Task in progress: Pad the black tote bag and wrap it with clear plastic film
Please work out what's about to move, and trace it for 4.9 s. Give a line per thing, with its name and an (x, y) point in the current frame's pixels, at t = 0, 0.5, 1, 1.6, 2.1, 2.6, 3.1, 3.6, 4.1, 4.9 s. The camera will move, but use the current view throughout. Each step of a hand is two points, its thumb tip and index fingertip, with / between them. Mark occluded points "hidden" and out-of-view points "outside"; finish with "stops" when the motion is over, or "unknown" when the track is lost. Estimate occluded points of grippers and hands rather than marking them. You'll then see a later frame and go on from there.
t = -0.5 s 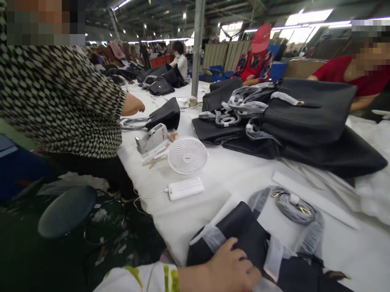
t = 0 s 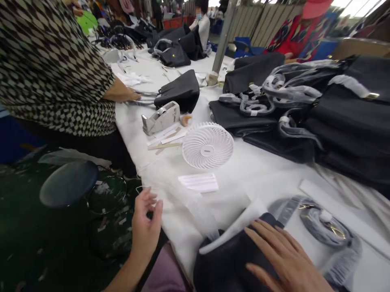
black tote bag: (250, 268) (250, 263) (250, 262) (252, 263) (262, 270) (270, 277) (272, 279) (279, 283) (284, 287) (287, 287)
clear plastic film strip: (186, 203) (198, 211) (208, 213) (210, 204) (212, 212) (212, 211) (218, 209) stops
white foam padding sheet: (235, 227) (247, 239) (261, 253) (253, 248) (279, 264) (288, 273) (276, 269) (275, 276) (270, 274) (272, 268)
left hand: (164, 200)/(155, 189) (202, 238)/(214, 234) (207, 242)/(219, 232) (216, 228)/(215, 230) (207, 246)/(212, 250) (221, 248)/(222, 240) (215, 268)/(220, 266) (208, 259)/(215, 266) (209, 250)/(206, 263) (215, 255)/(218, 260)

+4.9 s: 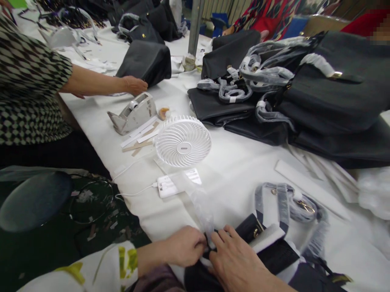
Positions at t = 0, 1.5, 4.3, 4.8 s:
black tote bag: (265, 264) (286, 288) hidden hidden
clear plastic film strip: (198, 203) (198, 203) outside outside
white foam padding sheet: (253, 247) (227, 226) hidden hidden
left hand: (199, 251)/(203, 255) (214, 257)/(213, 243) unknown
right hand: (208, 268)/(213, 259) (252, 243)/(247, 222) outside outside

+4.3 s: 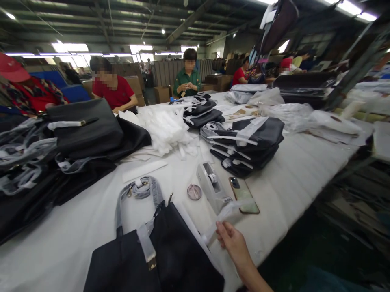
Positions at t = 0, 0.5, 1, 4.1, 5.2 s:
black tote bag: hidden hidden (141, 250) (146, 268) (146, 268)
clear plastic film strip: (222, 221) (216, 220) hidden (186, 246) (172, 256)
right hand: (218, 221)/(215, 227) (221, 211)/(219, 212) (115, 286)/outside (204, 229)/(202, 238) (217, 206)/(228, 222)

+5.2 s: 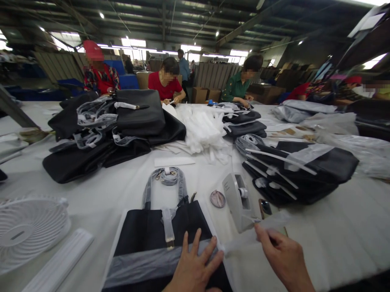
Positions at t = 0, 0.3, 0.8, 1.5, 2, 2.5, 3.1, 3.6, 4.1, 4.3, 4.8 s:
clear plastic film strip: (201, 253) (177, 258) (156, 259) (161, 257) (164, 254) (166, 256) (164, 259) (160, 261) (161, 261) (160, 261) (167, 258)
left hand: outside/(222, 254) (212, 262)/(225, 250) (208, 262)/(204, 217) (151, 236)/(150, 234) (142, 263)/(151, 264) (159, 250)/(159, 255) (152, 255)/(151, 268) (147, 257)/(152, 261) (149, 291)/(152, 255) outside/(161, 261) outside/(166, 263)
right hand: (253, 226)/(262, 248) (223, 228)/(232, 251) (192, 241)/(195, 261) (174, 268)/(180, 268) (180, 251)/(188, 258) (181, 250)/(188, 256) (180, 258)/(173, 253) (173, 266)/(163, 259) (172, 269)/(162, 256) (173, 268)/(162, 257) (180, 244)/(173, 236)

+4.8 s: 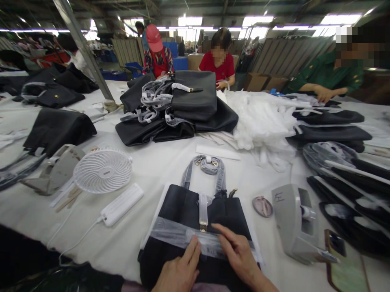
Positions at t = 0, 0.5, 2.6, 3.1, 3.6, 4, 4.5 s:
clear plastic film strip: (204, 242) (200, 241) (191, 236) stops
left hand: (187, 272)/(200, 245) (190, 272)/(200, 247) (185, 265)/(203, 248) (188, 269)/(200, 244) (190, 266)/(198, 243) (192, 264)/(199, 246) (193, 263)/(198, 251)
right hand: (221, 236)/(213, 226) (200, 246)/(185, 235) unknown

